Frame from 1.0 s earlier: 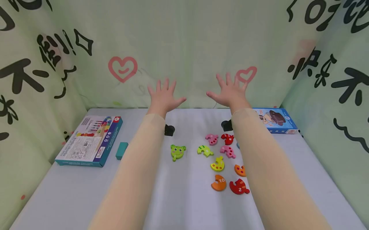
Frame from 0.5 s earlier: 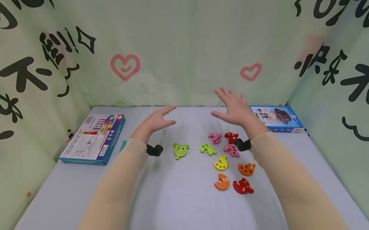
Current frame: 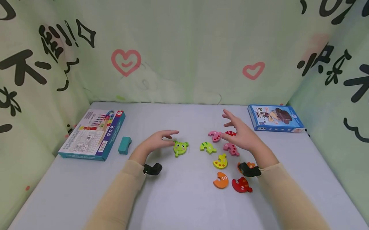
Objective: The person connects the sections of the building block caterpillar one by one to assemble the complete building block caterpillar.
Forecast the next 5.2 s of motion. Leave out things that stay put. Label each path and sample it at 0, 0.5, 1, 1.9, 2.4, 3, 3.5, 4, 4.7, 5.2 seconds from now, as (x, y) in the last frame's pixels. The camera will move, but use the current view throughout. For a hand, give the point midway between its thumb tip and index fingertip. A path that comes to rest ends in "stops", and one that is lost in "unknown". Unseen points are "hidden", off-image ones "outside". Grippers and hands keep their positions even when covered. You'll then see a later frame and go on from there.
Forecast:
left hand: (182, 137) (181, 143) (181, 145) (181, 143) stops
right hand: (224, 122) (231, 137) (240, 141) (241, 144) (248, 144) (251, 146) (241, 164) (243, 176) (242, 182) (242, 183)

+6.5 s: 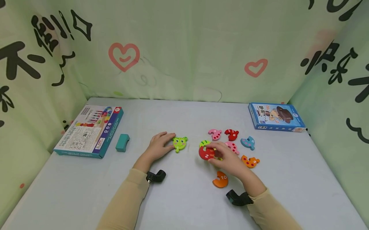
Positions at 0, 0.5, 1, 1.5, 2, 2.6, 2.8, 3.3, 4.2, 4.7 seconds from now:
red number 2 caterpillar piece: (207, 153) (187, 152) (179, 155) stops
right hand: (211, 153) (191, 151) (184, 153) (184, 152) (184, 152) (185, 151) (185, 151) (185, 152) (211, 142) (239, 139)

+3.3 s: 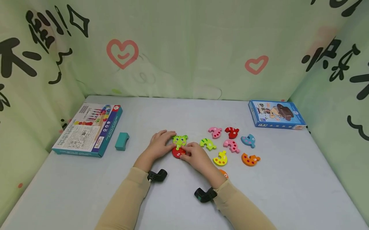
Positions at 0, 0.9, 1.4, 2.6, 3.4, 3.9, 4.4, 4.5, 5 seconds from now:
right hand: (185, 150) (211, 141) (239, 137) (233, 156) (248, 156) stops

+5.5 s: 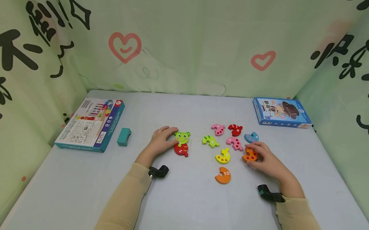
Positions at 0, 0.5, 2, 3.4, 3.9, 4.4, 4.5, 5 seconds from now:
orange dotted caterpillar piece: (250, 156) (227, 146) (188, 156) stops
right hand: (248, 153) (227, 144) (190, 153) (197, 147) (222, 136) (230, 135) stops

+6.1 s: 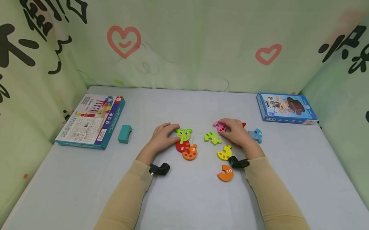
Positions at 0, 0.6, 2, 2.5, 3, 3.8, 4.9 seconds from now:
pink dotted caterpillar piece: (220, 127) (220, 128) (199, 142) (198, 144) stops
right hand: (223, 126) (223, 126) (200, 143) (199, 144) (200, 144) (199, 146) (239, 135)

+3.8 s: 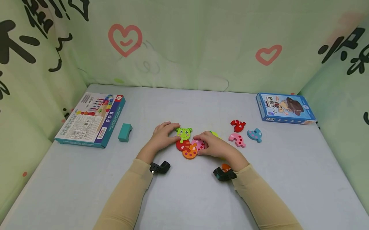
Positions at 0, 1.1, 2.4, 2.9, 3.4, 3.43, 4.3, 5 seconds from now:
green striped caterpillar piece: (214, 134) (214, 134) (214, 137) (213, 137) (214, 139) (214, 139) (209, 138) (206, 139)
orange number 10 caterpillar piece: (226, 167) (226, 167) (222, 172) (220, 172) (219, 172) (219, 172) (217, 172) (216, 173)
right hand: (199, 145) (239, 135) (219, 137) (216, 137) (215, 139) (215, 139) (209, 138) (206, 139)

